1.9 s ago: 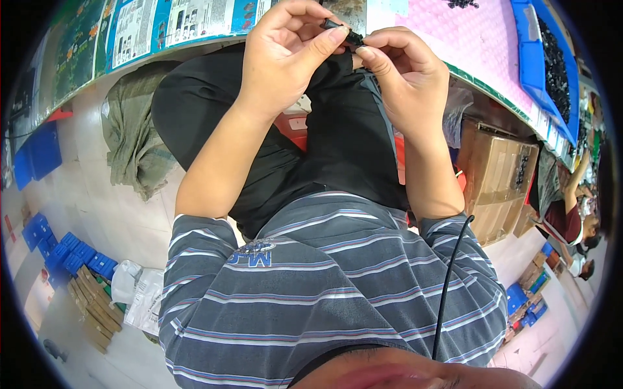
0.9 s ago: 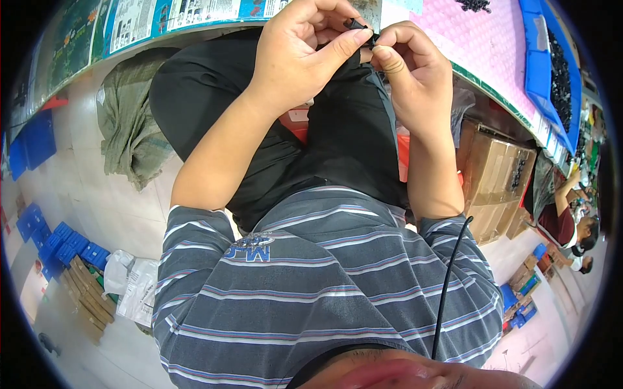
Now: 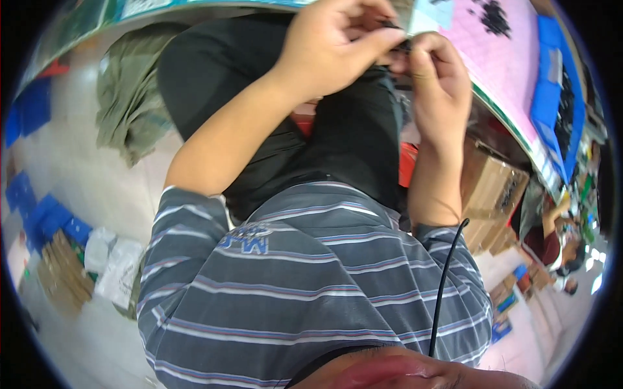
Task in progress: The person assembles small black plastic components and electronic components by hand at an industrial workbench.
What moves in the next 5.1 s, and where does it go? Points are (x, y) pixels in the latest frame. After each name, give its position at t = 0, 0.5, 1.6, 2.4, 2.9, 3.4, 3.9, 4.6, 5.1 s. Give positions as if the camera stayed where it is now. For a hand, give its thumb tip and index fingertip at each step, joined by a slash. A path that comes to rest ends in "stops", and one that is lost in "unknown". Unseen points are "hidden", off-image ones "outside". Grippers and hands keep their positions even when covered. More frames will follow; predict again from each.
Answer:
black plastic housing: (395, 34) (394, 29) (395, 32) (403, 43) (385, 40) (414, 48) (412, 25) (414, 12) hidden
left hand: (397, 35)/(392, 17) (394, 30)/(385, 10) (396, 33)/(388, 14) (396, 51)/(401, 31) (380, 46)/(383, 25) (399, 60)/(408, 55) (402, 31)/(407, 15) (409, 10)/outside (411, 7)/outside
right hand: (414, 47)/(409, 48) (424, 51)/(422, 45) (412, 49)/(417, 45) (418, 62)/(422, 56) (399, 55)/(407, 48) (426, 45)/(411, 41) (431, 34)/(421, 27) (435, 9)/(428, 11) (444, 8)/(436, 9)

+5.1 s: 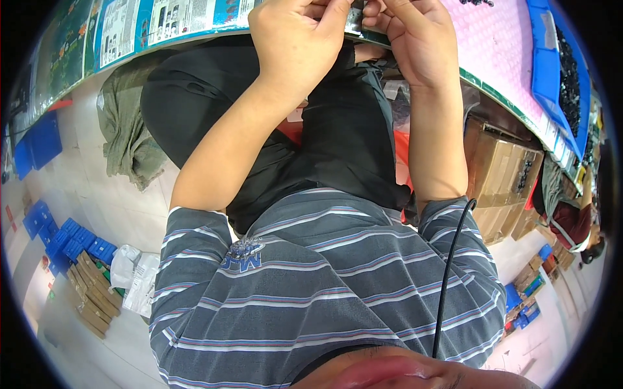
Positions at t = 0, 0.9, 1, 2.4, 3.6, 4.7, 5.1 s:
left hand: outside outside outside outside (351, 8)/outside (313, 12)/(312, 4) outside
right hand: outside outside outside outside (385, 1)/(380, 4) outside outside

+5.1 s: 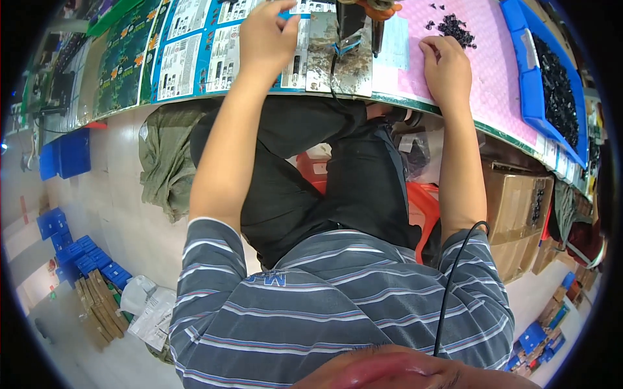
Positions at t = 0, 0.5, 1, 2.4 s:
left hand: (301, 15)/(295, 4) outside outside (369, 91)/(365, 85)
right hand: (425, 44)/(426, 45) (426, 44)/(427, 44) (426, 43)/(427, 42) (386, 91)/(389, 90)

